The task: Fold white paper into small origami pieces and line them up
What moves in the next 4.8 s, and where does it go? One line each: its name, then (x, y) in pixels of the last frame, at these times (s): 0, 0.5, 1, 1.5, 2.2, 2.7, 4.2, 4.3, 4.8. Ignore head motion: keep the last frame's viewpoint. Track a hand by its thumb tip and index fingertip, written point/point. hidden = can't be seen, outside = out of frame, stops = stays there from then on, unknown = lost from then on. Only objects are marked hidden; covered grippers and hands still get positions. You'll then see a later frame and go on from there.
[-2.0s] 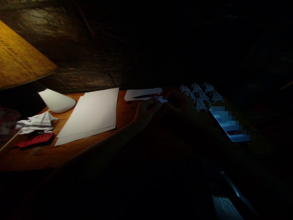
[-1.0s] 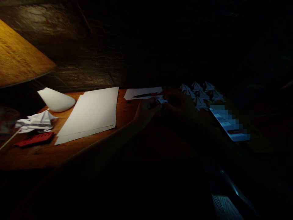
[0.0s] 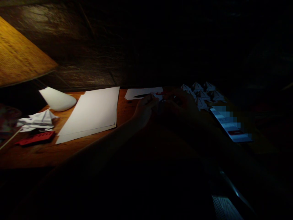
white folded paper origami piece: (159, 98) (160, 98) (162, 100) (163, 99) (164, 100) stops
left hand: (160, 99)/(156, 103) (161, 100)/(158, 103) (162, 103)/(160, 100) (162, 103)/(161, 98) (164, 104)/(160, 99) (165, 106)/(162, 101) (165, 106)/(161, 101) stops
right hand: (167, 101)/(166, 100) (166, 104)/(166, 106) (167, 105)/(172, 99) (167, 105)/(169, 96) (167, 104)/(169, 97) (168, 105)/(169, 99) (168, 104)/(169, 98) (168, 105)/(169, 99) (166, 106)/(169, 101)

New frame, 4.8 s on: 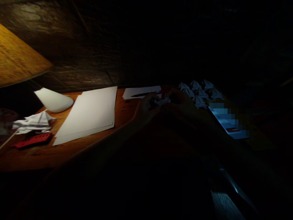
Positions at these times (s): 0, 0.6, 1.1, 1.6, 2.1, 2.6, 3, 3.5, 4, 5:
left hand: (162, 107)/(160, 101) (161, 105)/(159, 100) (161, 104)/(159, 101) (161, 107)/(159, 102) (163, 104)/(160, 102) (164, 105)/(162, 103) (161, 101)/(157, 99) (161, 102)/(157, 99) (163, 105)/(161, 104) (161, 104)/(158, 105)
right hand: (163, 105)/(167, 99) (165, 103)/(169, 98) (162, 104)/(161, 102) (165, 106)/(163, 102) (162, 106)/(165, 96) (159, 108)/(164, 99) (161, 105)/(166, 96) (159, 107)/(165, 96) (164, 101)/(171, 94) (162, 107)/(159, 102)

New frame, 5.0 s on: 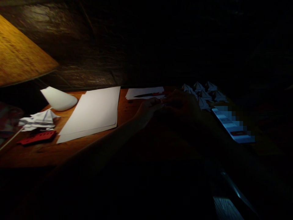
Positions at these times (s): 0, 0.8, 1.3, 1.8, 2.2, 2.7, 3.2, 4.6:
white folded paper origami piece: (165, 103) (166, 102) (165, 95) (166, 97) (166, 99) (163, 99) (162, 100) (161, 102)
left hand: (164, 105)/(161, 106) (167, 107)/(162, 104) (165, 105)/(160, 97) (162, 100)/(161, 102) (163, 103)/(161, 104) (163, 104)/(161, 103) (165, 107)/(163, 105) (165, 108)/(164, 104)
right hand: (165, 108)/(163, 103) (166, 108)/(167, 94) unknown

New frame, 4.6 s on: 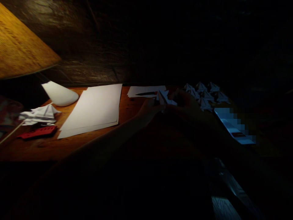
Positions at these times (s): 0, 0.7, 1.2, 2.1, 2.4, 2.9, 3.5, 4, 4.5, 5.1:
left hand: (167, 107)/(166, 103) (168, 106)/(166, 101) (169, 106)/(166, 100) (162, 100)/(161, 92) (161, 100)/(159, 95) (159, 100)/(158, 95) (159, 99)/(156, 99) (161, 94)/(157, 99) (168, 103)/(162, 98) (169, 106)/(165, 99)

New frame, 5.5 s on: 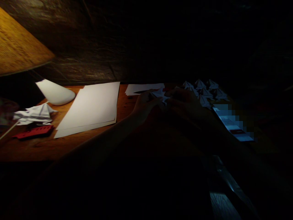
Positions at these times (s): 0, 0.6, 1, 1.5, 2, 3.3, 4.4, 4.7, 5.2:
white folded paper origami piece: (161, 97) (164, 97) (165, 96) (167, 99) (165, 97) (166, 101) stops
left hand: (164, 98)/(161, 93) (165, 97)/(160, 94) (163, 98)/(156, 86) (162, 103)/(164, 100) (162, 103)/(165, 96) (162, 101)/(164, 99) (162, 100)/(163, 100) stops
right hand: (165, 100)/(165, 97) (165, 101)/(166, 99) (170, 93)/(171, 93) (167, 97)/(167, 90) (166, 98)/(172, 99) (166, 99)/(173, 101) (168, 97)/(173, 100) (168, 97)/(173, 101) (166, 100)/(172, 103)

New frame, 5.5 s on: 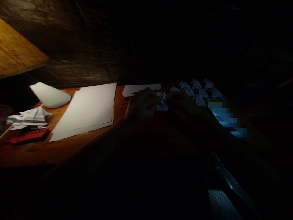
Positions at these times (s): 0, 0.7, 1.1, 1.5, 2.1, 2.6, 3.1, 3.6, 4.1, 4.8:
white folded paper origami piece: (162, 103) (161, 101) (162, 101) (162, 99) (161, 99) (160, 101) (160, 101) (160, 102) (158, 97) (160, 97)
left hand: (156, 101)/(161, 102) (159, 99)/(157, 98) (161, 101)/(161, 100) (160, 100)/(161, 100) (160, 103)/(165, 99) (161, 104)/(164, 102) (161, 104)/(164, 101) (162, 104)/(164, 102) (159, 100)/(159, 97) (158, 100)/(161, 99)
right hand: (162, 100)/(168, 103) (164, 98)/(168, 99) (164, 96)/(169, 99) (163, 97)/(169, 98) (162, 98)/(169, 100) (163, 101)/(167, 102) (162, 100)/(168, 102) (162, 99)/(169, 103) (161, 106)/(165, 98) (160, 102)/(164, 96)

